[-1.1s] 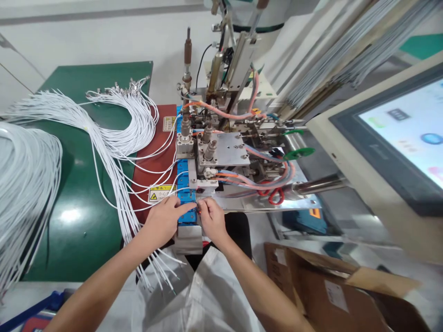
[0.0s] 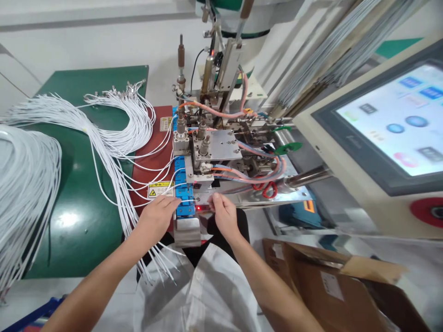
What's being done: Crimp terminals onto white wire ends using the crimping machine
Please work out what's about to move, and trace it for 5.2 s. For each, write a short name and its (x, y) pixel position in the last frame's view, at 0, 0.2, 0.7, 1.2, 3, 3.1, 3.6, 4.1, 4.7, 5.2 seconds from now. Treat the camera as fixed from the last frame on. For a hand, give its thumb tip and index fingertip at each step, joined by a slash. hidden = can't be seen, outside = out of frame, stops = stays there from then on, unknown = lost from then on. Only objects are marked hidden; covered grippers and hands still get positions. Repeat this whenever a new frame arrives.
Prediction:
white wire: (174, 201) (171, 191) stops
white wire: hidden hidden (189, 217) (191, 215) (191, 226) (192, 225) (192, 225) (191, 229) (180, 236) (179, 231)
left hand: (172, 209)/(182, 201) (171, 233)/(175, 227) (188, 221)/(190, 217) (190, 216)/(193, 214) (190, 226)/(195, 226) (191, 226)/(196, 226) (191, 226)/(196, 224) (188, 228)/(195, 228) (178, 237)/(185, 239) (176, 230)/(181, 230)
right hand: (215, 193)/(209, 204) (221, 194)/(215, 205) (207, 216)/(201, 212) (202, 206)/(196, 213) (196, 223)/(196, 226) unknown

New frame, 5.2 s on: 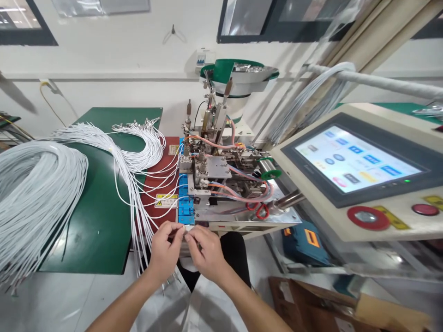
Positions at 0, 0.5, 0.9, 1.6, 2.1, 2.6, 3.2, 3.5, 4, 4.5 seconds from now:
red-handled scissors: (258, 208) (258, 208) (258, 208) (255, 214) (255, 225) (204, 248) (199, 246) (199, 246) stops
white wire: (183, 231) (184, 227) (181, 224) (182, 221) (181, 220) (186, 224) stops
left hand: (181, 229)/(184, 231) (184, 231)/(190, 235) (183, 225)/(183, 225) (183, 221)/(184, 221) (181, 220)/(183, 223) (183, 225)/(187, 228) stops
right hand: (190, 234)/(187, 242) (192, 225)/(189, 231) (241, 207)/(238, 211) (261, 215)/(266, 219) (253, 228)/(252, 223) (193, 254)/(195, 237) (189, 247)/(192, 233) (189, 246)/(192, 232) (192, 244)/(193, 235) (195, 246)/(194, 237)

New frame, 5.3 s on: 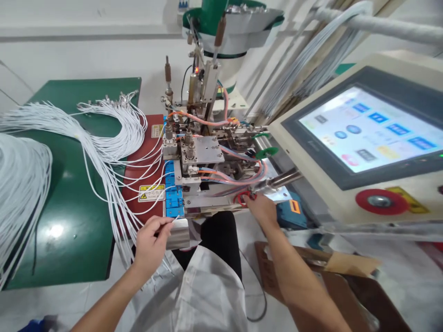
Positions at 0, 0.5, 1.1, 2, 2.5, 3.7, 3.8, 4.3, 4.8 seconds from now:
white wire: (172, 221) (175, 227) (177, 231) (178, 232) (169, 222) (170, 233) (169, 223) (173, 217) (171, 217)
left hand: (170, 223)/(173, 222) (171, 228)/(176, 227) (171, 238)/(177, 245) (170, 236)/(178, 235) (166, 225)/(168, 224) (170, 237)/(175, 237) (168, 228)/(173, 229) (171, 219)/(174, 221) (169, 220)/(172, 220)
right hand: (245, 195)/(248, 198) (204, 215)/(198, 213) (186, 239)/(185, 240) (180, 231)/(184, 239) (177, 256)/(183, 263) (173, 228)/(172, 237) (175, 217)/(176, 226) (178, 218)/(176, 220) (178, 215)/(177, 222)

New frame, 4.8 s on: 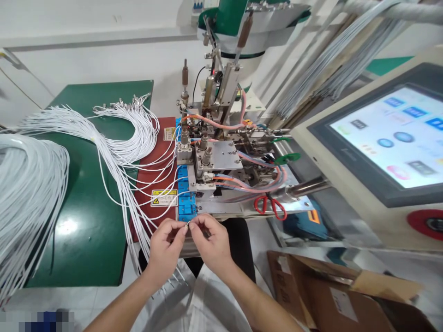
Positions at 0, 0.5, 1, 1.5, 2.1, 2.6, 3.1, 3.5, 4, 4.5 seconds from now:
white wire: (186, 225) (185, 225) (184, 224) (186, 225) (186, 225) (189, 224) (188, 220) (188, 213) (186, 209) (185, 209)
left hand: (184, 228)/(186, 228) (184, 229)/(187, 229) (182, 227)/(186, 228) (184, 227)/(188, 227) (184, 228)/(187, 227) (185, 227)/(188, 230) (186, 225)/(189, 219) (184, 216)/(191, 213) (180, 210)/(185, 211) (180, 210)/(187, 211)
right hand: (193, 224)/(192, 231) (191, 226)/(190, 232) (191, 225)/(188, 230) (193, 224)/(192, 230) (192, 224)/(190, 230) (194, 223)/(195, 233) (195, 220)/(192, 225) (204, 211)/(202, 216) (203, 210)/(201, 214) (200, 203)/(203, 216)

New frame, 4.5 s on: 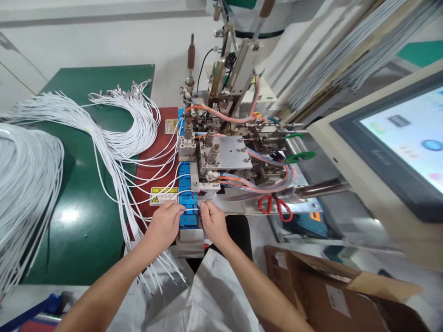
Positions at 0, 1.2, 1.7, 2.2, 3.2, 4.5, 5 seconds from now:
white wire: (186, 209) (177, 196) stops
white wire: hidden (194, 224) (201, 232) (199, 224) (197, 228) (187, 210) (187, 210)
left hand: (180, 210)/(187, 212) (190, 227)/(196, 220) (203, 233)/(202, 233) (196, 224)/(199, 224) (195, 229)/(195, 234) (181, 211)/(186, 212) (180, 209)/(186, 212)
right hand: (202, 203)/(204, 216) (218, 224)/(211, 222) (207, 225)/(207, 233) (206, 223)/(204, 226) (205, 226)/(203, 235) (204, 210)/(201, 214) (201, 203)/(201, 214)

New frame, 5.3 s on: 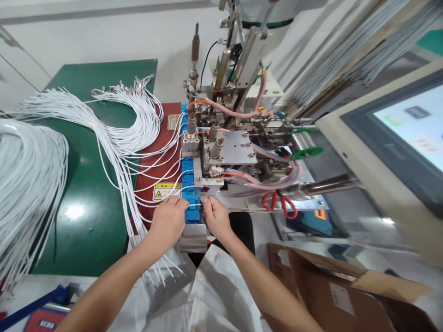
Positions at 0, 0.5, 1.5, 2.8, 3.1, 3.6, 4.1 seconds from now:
white wire: (190, 205) (180, 190) stops
white wire: hidden hidden (206, 221) (199, 219) (198, 216) (198, 216) (190, 207)
left hand: (182, 206)/(188, 207) (176, 249)/(180, 251) (204, 225)/(208, 223) (195, 222)/(198, 225) (196, 218)/(197, 212) (198, 219)/(200, 213) (184, 209)/(190, 208)
right hand: (205, 198)/(207, 212) (233, 197)/(223, 209) (215, 217)/(210, 223) (206, 218)/(204, 226) (207, 216)/(202, 221) (205, 215)/(203, 218) (208, 205)/(205, 210)

